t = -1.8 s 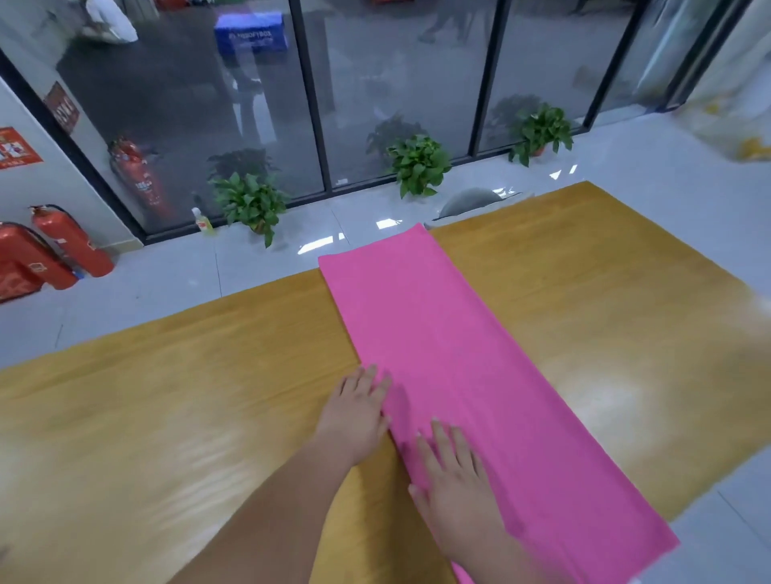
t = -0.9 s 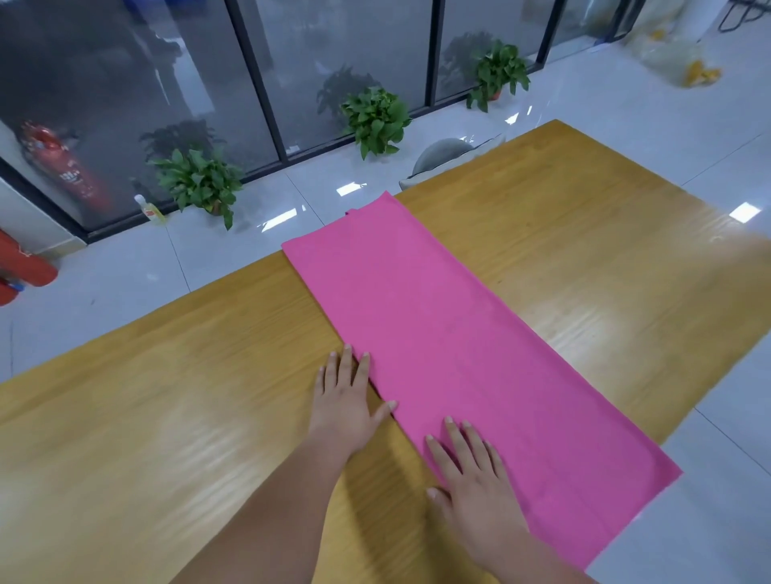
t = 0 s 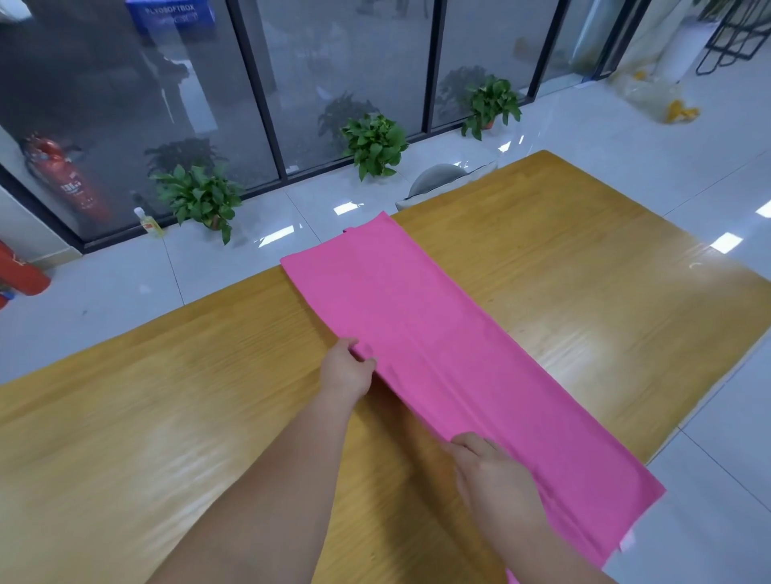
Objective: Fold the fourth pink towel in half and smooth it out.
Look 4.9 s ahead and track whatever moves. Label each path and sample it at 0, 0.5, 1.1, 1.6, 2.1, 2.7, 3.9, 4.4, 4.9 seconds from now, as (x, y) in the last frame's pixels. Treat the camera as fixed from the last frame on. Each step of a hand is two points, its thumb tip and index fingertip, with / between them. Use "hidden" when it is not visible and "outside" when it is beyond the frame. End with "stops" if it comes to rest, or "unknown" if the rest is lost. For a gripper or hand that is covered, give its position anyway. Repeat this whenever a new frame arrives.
pink towel: (458, 373) (460, 383) (483, 351) (488, 351) (500, 376) (547, 389) (542, 393) (563, 396) (578, 415)
left hand: (374, 363)/(355, 345) (370, 368)/(346, 349) (439, 293)/(406, 286) (514, 374)/(481, 354) (555, 483)/(525, 450) (660, 546)/(605, 499) (607, 545)/(586, 547) (629, 533)/(601, 523) (644, 563)/(607, 529)
right hand: (464, 499)/(443, 467) (447, 504)/(436, 462) (526, 418)/(525, 368) (556, 405)/(546, 382) (609, 454)/(597, 444) (649, 486)/(633, 475) (652, 479)/(644, 470) (664, 475)/(658, 472) (681, 505)/(671, 494)

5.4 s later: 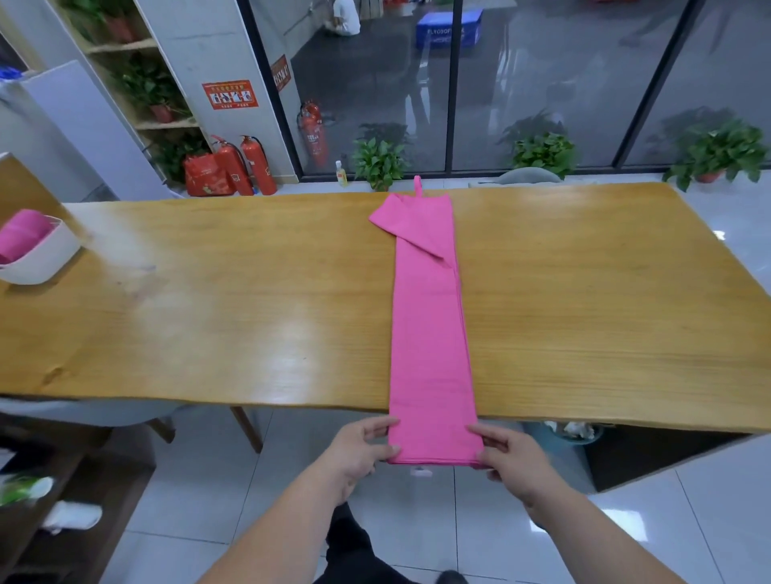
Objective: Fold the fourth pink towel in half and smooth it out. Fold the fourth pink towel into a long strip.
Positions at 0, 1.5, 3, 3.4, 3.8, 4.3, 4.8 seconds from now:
pink towel: (429, 331) (427, 321) (427, 307) (428, 291) (431, 289) stops
left hand: (401, 451)/(400, 419) (414, 373)/(413, 351) (383, 299)/(385, 285) (404, 279)/(404, 263) (407, 254)/(402, 239) (407, 238)/(407, 235) (407, 235)/(406, 233)
right hand: (479, 460)/(467, 431) (438, 378)/(442, 353) (450, 267)/(448, 265) (451, 263)/(442, 241) (452, 255)/(449, 250) (452, 244)/(455, 247) (448, 241)/(455, 240)

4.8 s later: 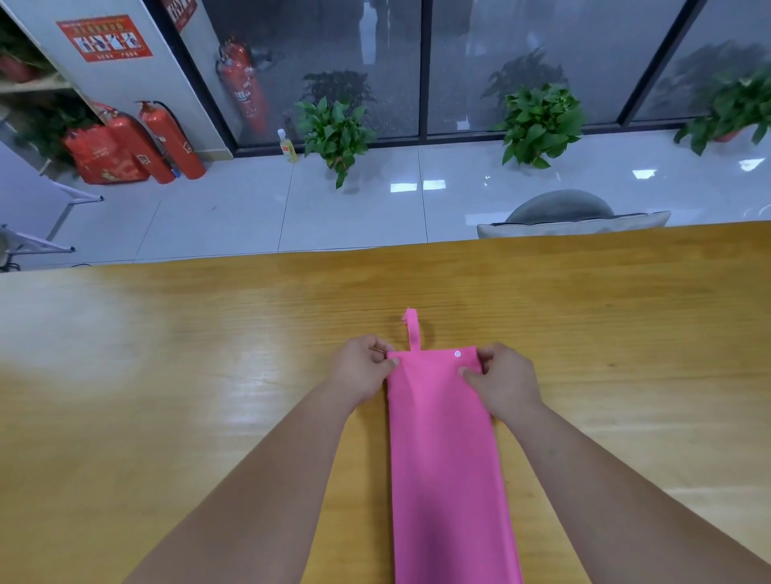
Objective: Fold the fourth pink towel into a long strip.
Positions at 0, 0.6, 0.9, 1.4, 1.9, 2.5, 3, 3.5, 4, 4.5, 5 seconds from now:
pink towel: (446, 470) (446, 466) (450, 468) (452, 461) (441, 488) (444, 469) (443, 461) (443, 441) (446, 441) (448, 444) (442, 441)
left hand: (395, 361)/(393, 358) (395, 356)/(390, 352) (400, 357)/(390, 355) (399, 347)/(389, 338) (373, 435)/(358, 389) stops
right hand: (463, 368)/(474, 361) (462, 354)/(478, 338) (469, 350)/(474, 340) (470, 338)/(473, 331) (395, 412)/(413, 366) (388, 361)/(404, 323) (390, 389)/(409, 345) (395, 446)/(419, 395) (399, 489)/(425, 429) (398, 474)/(424, 417) (403, 529)/(429, 462)

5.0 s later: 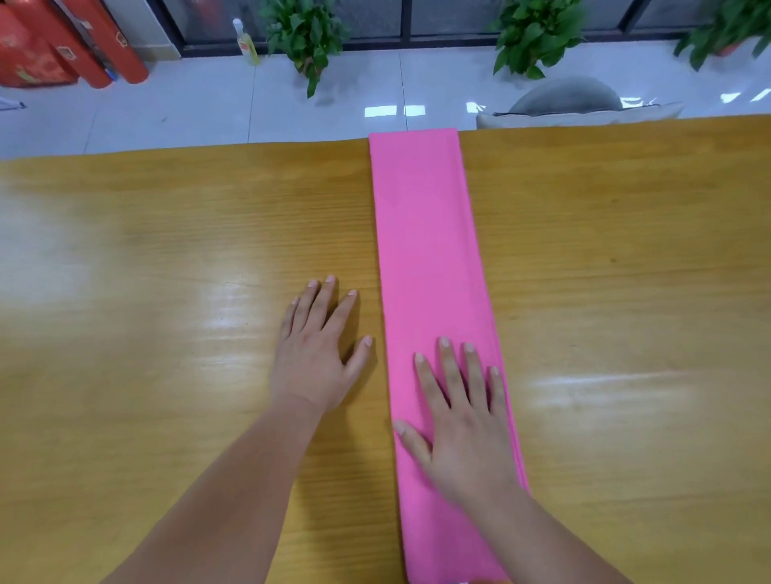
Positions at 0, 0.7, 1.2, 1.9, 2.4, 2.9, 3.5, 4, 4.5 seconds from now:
pink towel: (440, 337) (441, 353) (441, 353) (448, 364) (448, 357) (451, 353) (446, 347) stops
left hand: (366, 334)/(349, 290) (427, 449)/(420, 394) (453, 529)/(433, 449) outside/(426, 547) outside/(427, 552) (424, 560)/(414, 538) (419, 529)/(408, 515) (433, 581)/(417, 530) (407, 542)/(415, 519)
right hand: (402, 419)/(428, 356) (438, 490)/(449, 425) (468, 519)/(480, 452) outside/(522, 544) (527, 547)/(519, 522) (540, 559)/(531, 531) (527, 524)/(535, 495) (532, 528)/(520, 508) (521, 543)/(522, 508)

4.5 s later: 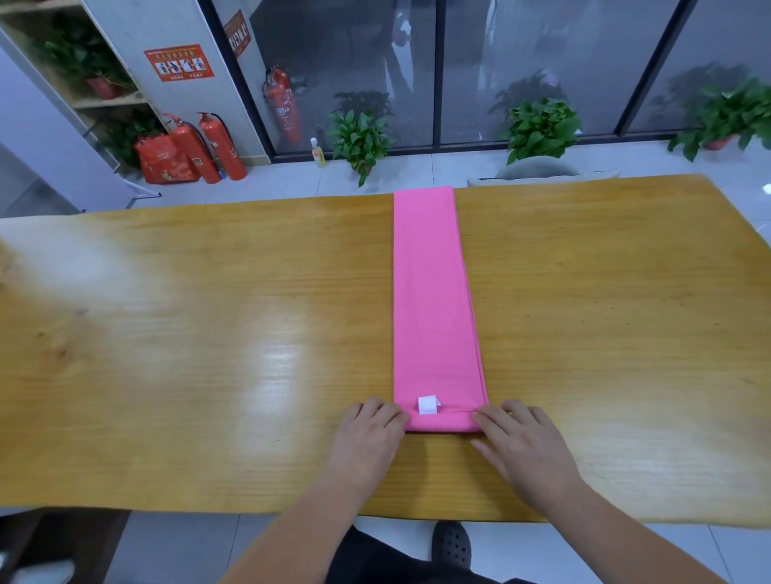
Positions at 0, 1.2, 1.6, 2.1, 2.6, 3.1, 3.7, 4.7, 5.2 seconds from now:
left hand: (396, 436)/(403, 420) (401, 442)/(409, 419) (400, 427)/(404, 395) (406, 416)/(392, 409) (388, 428)/(406, 413) (408, 433)/(408, 398) (403, 419)/(387, 394) (400, 413)/(406, 382) (406, 419)/(397, 400)
right hand: (479, 439)/(481, 417) (491, 439)/(483, 413) (488, 425)/(483, 406) (487, 409)/(495, 399) (506, 421)/(488, 405) (492, 421)/(483, 398) (489, 418)/(489, 396) (489, 420)/(484, 392) (494, 413)/(497, 387)

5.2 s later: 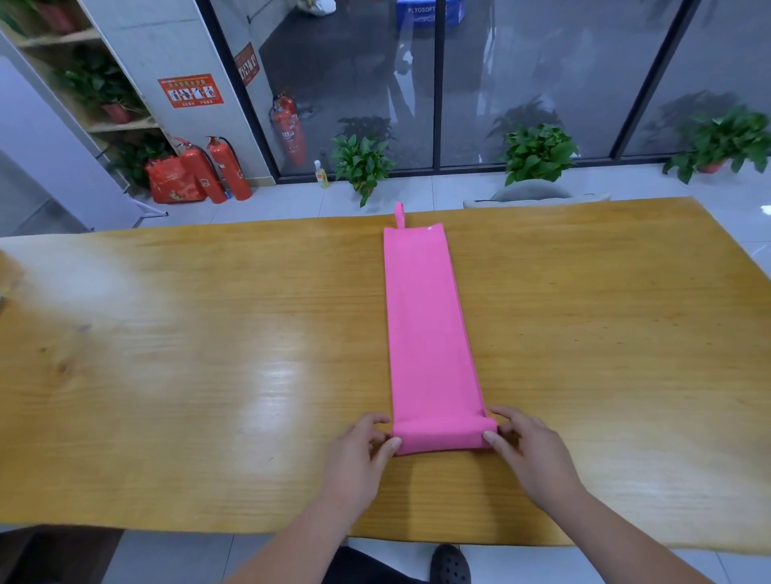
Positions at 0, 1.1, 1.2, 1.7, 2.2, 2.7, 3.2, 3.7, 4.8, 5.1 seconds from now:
pink towel: (429, 341) (427, 335) (428, 338) (428, 346) (428, 340) (430, 342) (434, 351) (433, 345) (436, 360) (436, 354)
left hand: (399, 437)/(390, 418) (396, 430)/(393, 396) (396, 429)/(389, 399) (393, 425)/(395, 416) (398, 431)/(399, 396) (394, 415)/(388, 395) (397, 406)/(402, 402) (402, 422)/(400, 382) (397, 401)/(404, 400) (416, 419)/(402, 381)
right hand: (487, 432)/(490, 406) (478, 431)/(476, 400) (479, 430)/(479, 400) (475, 421)/(480, 412) (474, 431)/(472, 398) (478, 414)/(477, 389) (479, 411)/(483, 407) (484, 433)/(478, 393) (482, 407)/(480, 402) (474, 414)/(477, 386)

